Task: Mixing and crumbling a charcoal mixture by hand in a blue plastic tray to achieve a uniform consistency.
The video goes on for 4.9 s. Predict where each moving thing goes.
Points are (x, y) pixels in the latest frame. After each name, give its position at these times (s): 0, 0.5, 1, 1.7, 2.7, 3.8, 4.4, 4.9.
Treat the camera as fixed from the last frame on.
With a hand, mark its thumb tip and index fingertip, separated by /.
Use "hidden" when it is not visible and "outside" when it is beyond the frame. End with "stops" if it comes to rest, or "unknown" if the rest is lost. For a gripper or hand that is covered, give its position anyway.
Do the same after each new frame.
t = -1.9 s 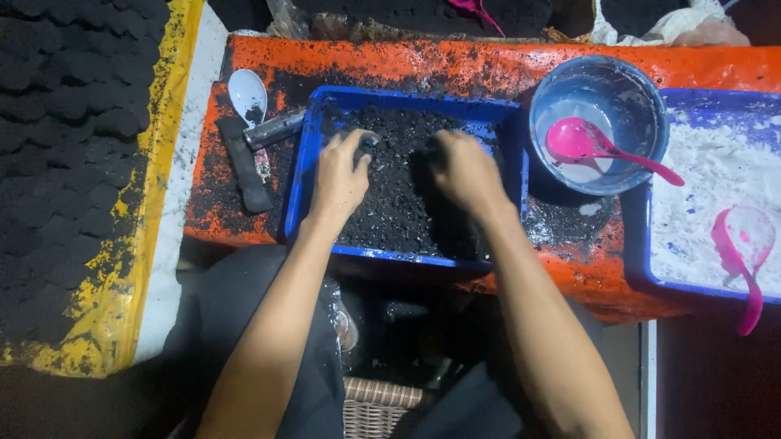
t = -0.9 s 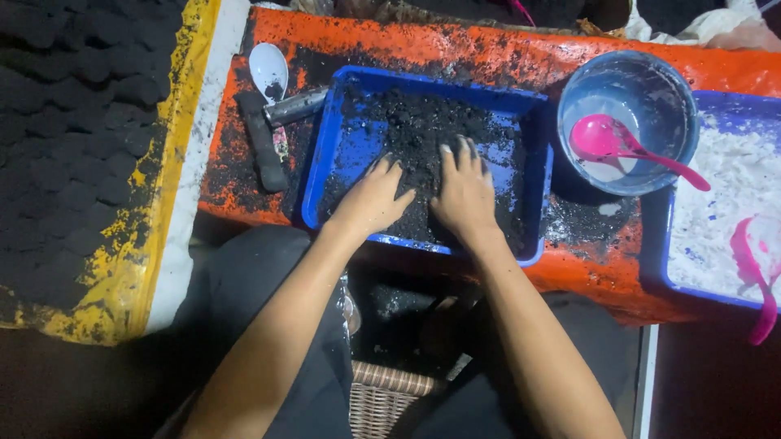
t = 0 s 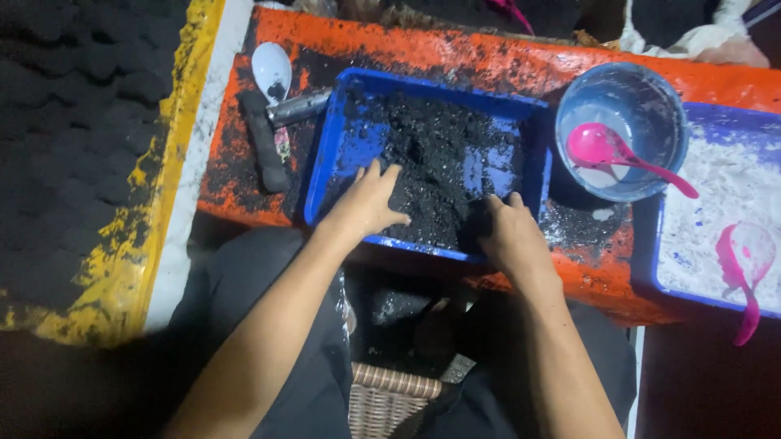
left hand: (408, 222)/(397, 167) (411, 203)/(406, 156) (393, 169)/(394, 159) (426, 155)/(407, 144) (421, 205)/(427, 165) (414, 197)/(414, 179) (417, 165)/(413, 171) (418, 180)/(410, 160)
right hand: (485, 243)/(489, 204) (449, 212)/(449, 174) (473, 178)/(484, 142) (420, 164)/(432, 137) (446, 156)/(455, 136) (450, 153)/(453, 168) (455, 157)/(455, 145) (447, 158)/(449, 146)

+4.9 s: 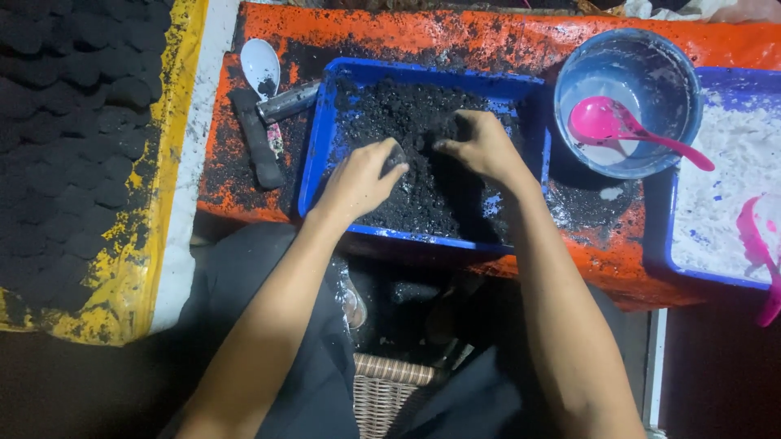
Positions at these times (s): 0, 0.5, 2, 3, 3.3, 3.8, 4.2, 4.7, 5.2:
left hand: (403, 166)/(395, 147) (411, 199)/(408, 162) (394, 136)/(390, 135) (394, 173)/(389, 159) (395, 175)/(388, 157) (424, 206)/(415, 179) (426, 206)/(423, 186) (395, 136)/(375, 164) (384, 139)/(382, 132)
right hand: (433, 142)/(436, 129) (443, 123)/(447, 140) (446, 128)/(450, 140) (426, 202)/(454, 198) (432, 204)/(440, 203) (446, 151)/(452, 140) (451, 153)/(453, 137) (435, 153)/(431, 125) (417, 153)/(406, 134)

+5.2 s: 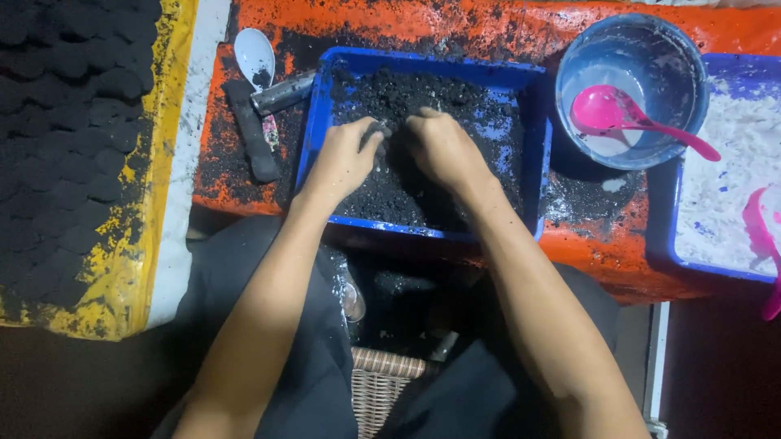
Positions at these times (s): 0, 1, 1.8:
left hand: (382, 132)/(380, 125) (397, 145)/(389, 139) (404, 131)/(403, 145)
right hand: (417, 147)/(405, 127) (436, 124)/(437, 130) (438, 125)/(446, 126)

